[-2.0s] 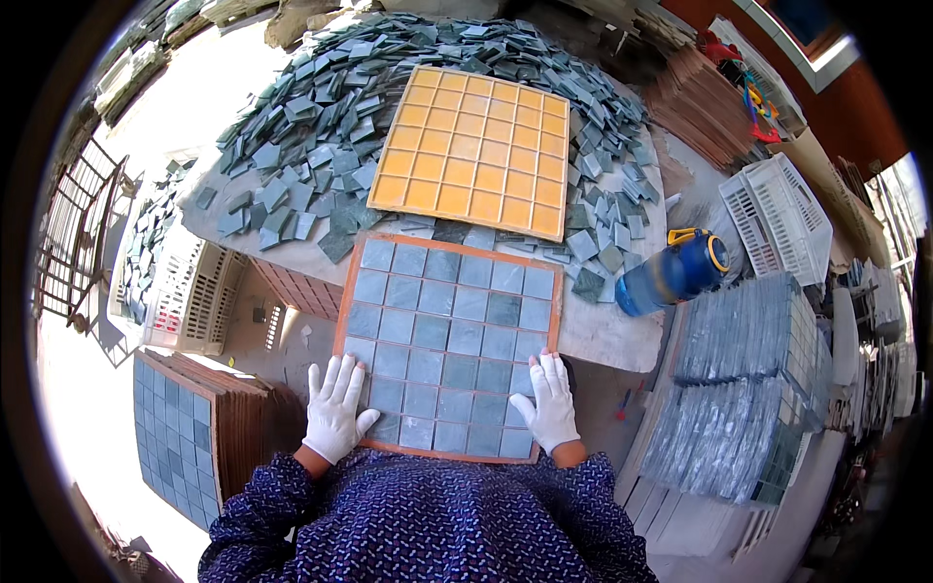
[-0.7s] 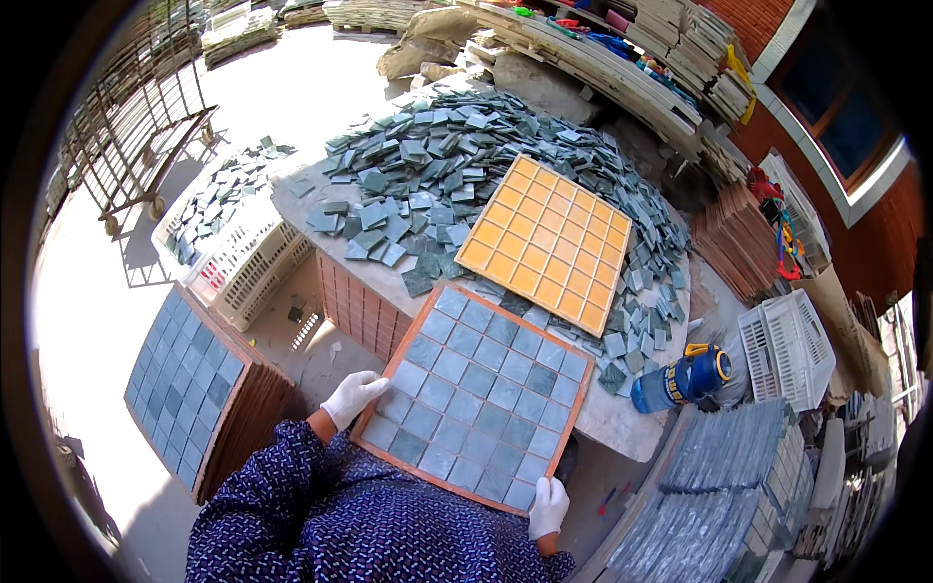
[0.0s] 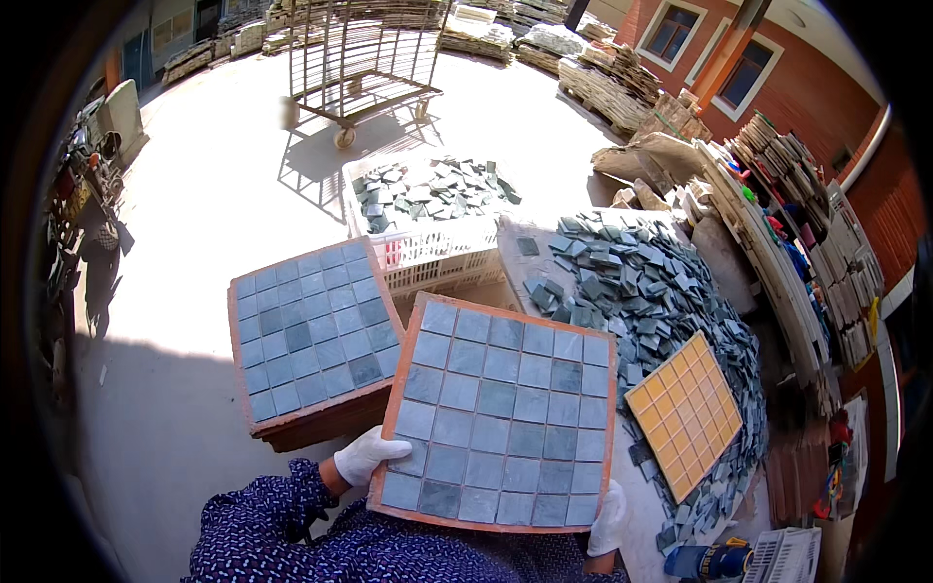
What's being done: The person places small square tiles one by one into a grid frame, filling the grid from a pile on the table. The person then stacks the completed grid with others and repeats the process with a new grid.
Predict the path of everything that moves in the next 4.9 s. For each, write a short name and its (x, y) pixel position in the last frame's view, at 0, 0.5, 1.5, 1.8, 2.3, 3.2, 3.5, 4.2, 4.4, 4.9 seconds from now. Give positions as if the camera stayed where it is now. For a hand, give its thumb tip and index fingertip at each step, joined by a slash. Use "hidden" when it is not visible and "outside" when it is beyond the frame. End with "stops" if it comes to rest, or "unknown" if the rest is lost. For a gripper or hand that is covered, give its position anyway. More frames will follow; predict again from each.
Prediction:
brown grid frame filled with tiles: (499, 415) (307, 340) (297, 313) (298, 311) (305, 317) stops
yellow grid frame: (684, 414) (684, 414) (684, 414) (684, 414) (678, 402) (668, 440) (558, 505) (546, 483) (550, 485) (558, 491)
left hand: (409, 447)/(425, 432) (237, 380)/(250, 363) (312, 249)/(303, 233) (323, 251)/(313, 239) (380, 373)/(382, 349) (495, 488)/(504, 488) (506, 481)/(518, 471) (516, 448)/(513, 437) (598, 397)/(607, 372) (651, 355)/(664, 321)
right hand: (609, 490)/(603, 479) (537, 498)/(550, 485) (535, 534)/(545, 526) (643, 509)/(639, 498) (692, 461)/(670, 458) (667, 507)/(667, 496) outside/(540, 579) outside outside outside

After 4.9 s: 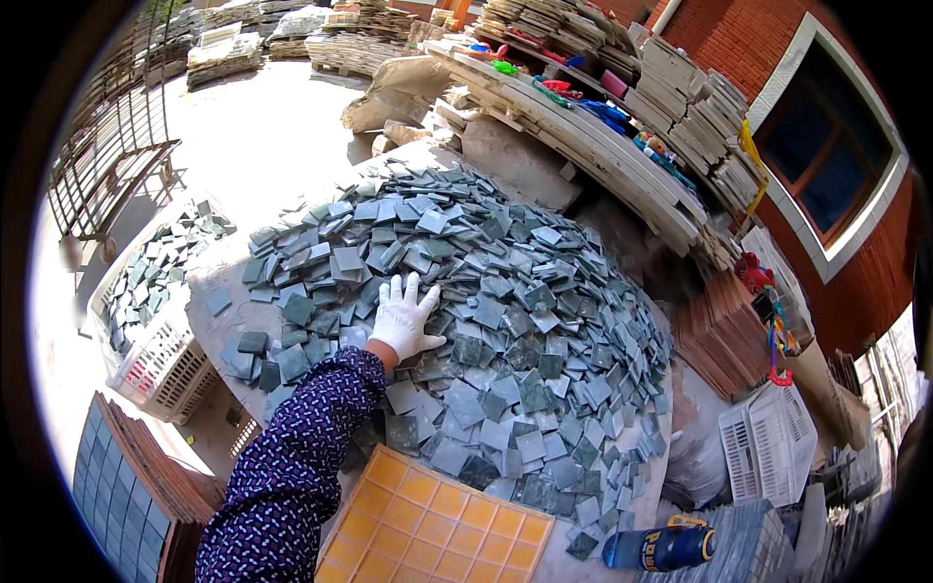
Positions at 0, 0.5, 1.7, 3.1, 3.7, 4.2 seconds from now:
bunch of grey-green square tiles: hidden hidden hidden (460, 352) (458, 386) (449, 491)
left hand: (441, 337)/(437, 285) (440, 314)/(437, 263) (400, 289)/(383, 268) (444, 340)/(430, 315) (447, 370)/(441, 348) (438, 480)/(447, 443)
right hand: outside outside (508, 325)/(538, 316) (483, 329)/(492, 323) (477, 363)/(482, 351) (462, 474)/(474, 448)

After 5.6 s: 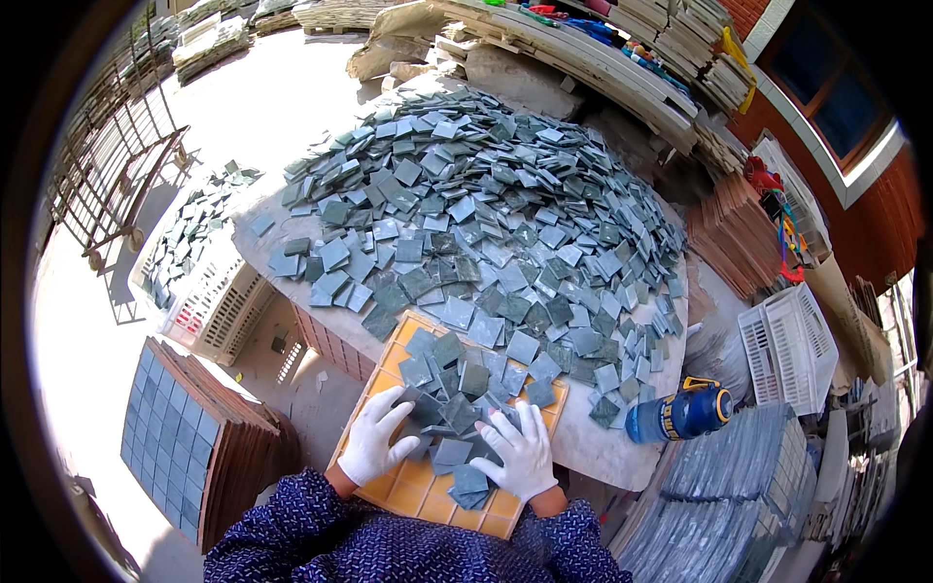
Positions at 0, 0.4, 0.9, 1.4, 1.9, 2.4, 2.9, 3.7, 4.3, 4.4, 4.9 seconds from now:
yellow grid frame: (449, 426) (449, 426) (454, 427) (467, 435) stops
bunch of grey-green square tiles: (455, 396) (474, 393) stops
dark green square tile: hidden hidden hidden hidden hidden (483, 478) (399, 457) (385, 465) stops
grey-green square tile: hidden hidden hidden (496, 482) (494, 496) (477, 493) (459, 489) stops
left hand: (416, 441)/(412, 402) (401, 450)/(401, 425) (377, 410)/(358, 373) (406, 432)/(389, 395) (449, 499)/(468, 472) (470, 473)/(469, 478) (385, 455)/(386, 435) (386, 484)/(384, 449) stops
right hand: (476, 459)/(478, 427) (510, 397)/(527, 361) (506, 502)/(537, 483) (489, 496)/(519, 472) (529, 483)/(544, 467) (521, 501)/(530, 489) (455, 505)/(477, 477) (471, 423)/(492, 392) (462, 448)/(473, 428) (473, 441)/(483, 428) (542, 464)/(540, 457)

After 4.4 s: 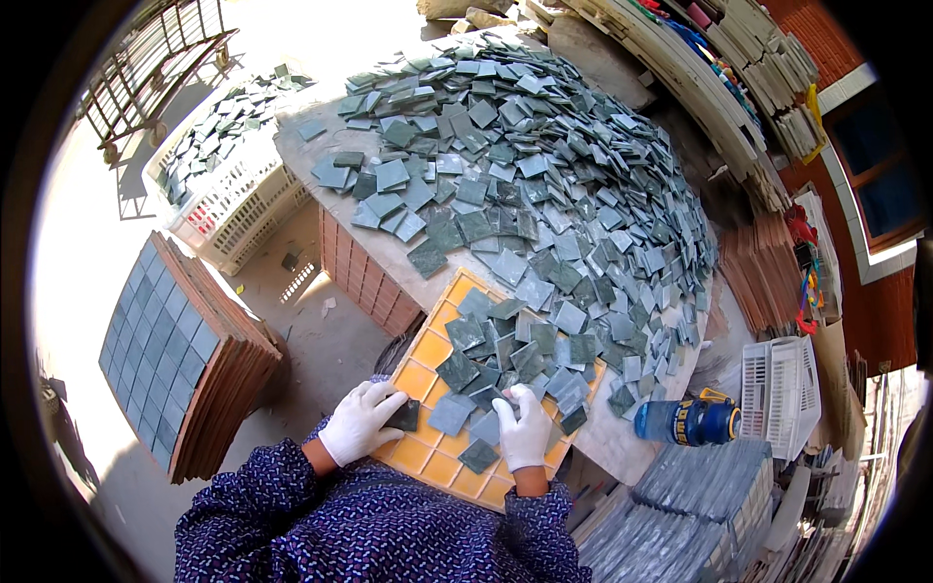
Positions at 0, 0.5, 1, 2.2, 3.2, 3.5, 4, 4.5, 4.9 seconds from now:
dark green square tile: (404, 415) (402, 415) (382, 426) hidden hidden hidden hidden (384, 431) (384, 431)
dark green square tile: hidden (537, 442) (530, 502) hidden hidden hidden hidden (537, 503) (537, 503)
blue-grey square tile: (450, 414) (450, 414) (450, 414) (466, 417) (437, 462) (438, 468) (442, 470) (455, 477) (455, 477)
grey-green square tile: (478, 456) (478, 456) (478, 456) (503, 459) (493, 488) stops
blue-grey square tile: (485, 427) (485, 427) (485, 427) (485, 427) (485, 427) (485, 427) (489, 421) (468, 478) (464, 477)
left hand: (400, 436)/(406, 398) (396, 434)/(403, 394) (368, 442)/(378, 407) (436, 429)/(454, 398) (395, 457)/(416, 433) (397, 468)/(414, 442) (407, 466)/(424, 438) (454, 444)/(474, 413) (463, 438)/(479, 411)
right hand: (495, 402)/(508, 391) (556, 440)/(554, 432) (526, 502)/(537, 489) (491, 473)/(514, 447) (482, 498)/(494, 476) (482, 485)/(496, 465) (486, 437)/(503, 407) (465, 493)/(479, 466) (465, 490)/(472, 466)

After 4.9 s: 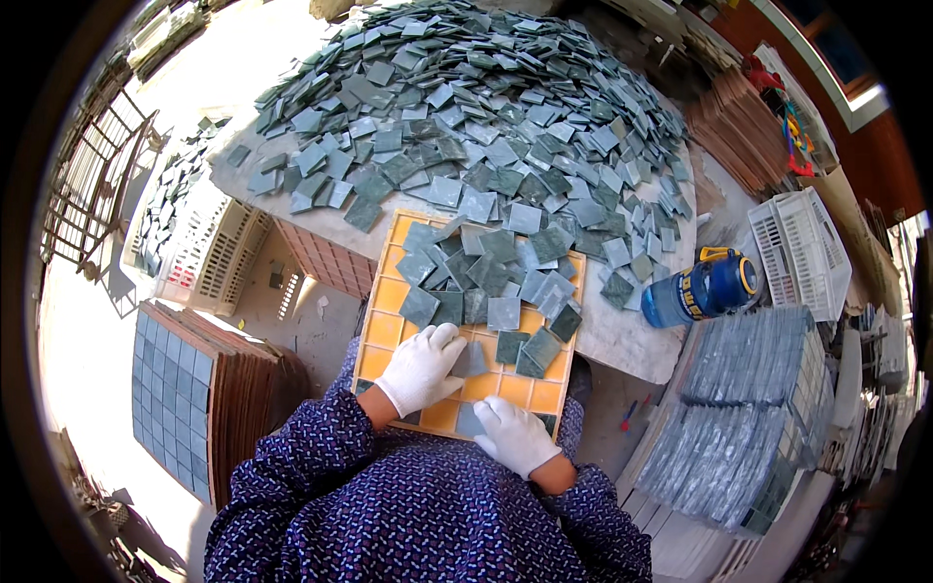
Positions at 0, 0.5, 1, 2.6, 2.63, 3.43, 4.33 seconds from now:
blue-grey square tile: (471, 360) (432, 416) (444, 416) stops
blue-grey square tile: (433, 341) (433, 341) (433, 341) (443, 370) (444, 372) (455, 385) (477, 390)
grey-green square tile: (542, 348) (542, 348) (542, 348) (513, 378) (508, 380) (495, 388) (495, 388)
left hand: (456, 380)/(461, 346) (420, 412)/(427, 395) (434, 431)/(444, 402) (437, 382)/(447, 349) (439, 389)/(449, 353) (451, 396)/(466, 360) (492, 368)/(502, 333)
right hand: (479, 434)/(477, 407) (481, 422)/(481, 401) (473, 439)/(475, 408) (505, 396)/(519, 356) (499, 400)/(514, 359) (529, 391)/(543, 355) (527, 376)/(546, 344)

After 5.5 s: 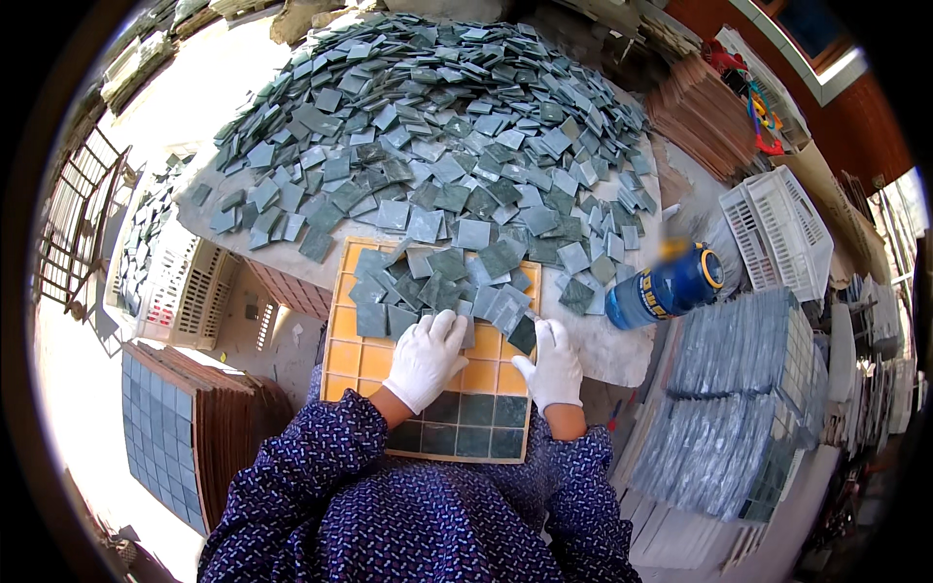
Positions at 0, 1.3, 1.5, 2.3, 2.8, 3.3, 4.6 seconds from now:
blue-grey square tile: (461, 326) (353, 398) (352, 398) (352, 396) hidden hidden hidden
dark green square tile: (523, 335) (379, 401) (381, 398) (384, 401) hidden hidden hidden
left hand: (460, 360)/(464, 321) (344, 413)/(349, 388) (336, 408)/(345, 388) (294, 361)/(295, 344) (359, 424)/(331, 388) (355, 411)/(329, 370) (337, 392)/(357, 392)
right hand: (518, 358)/(537, 325) (389, 419)/(386, 390) (394, 411)/(395, 384) (412, 382)/(414, 364) (373, 396)/(373, 374) (366, 400)/(372, 378) (381, 383)/(376, 386)

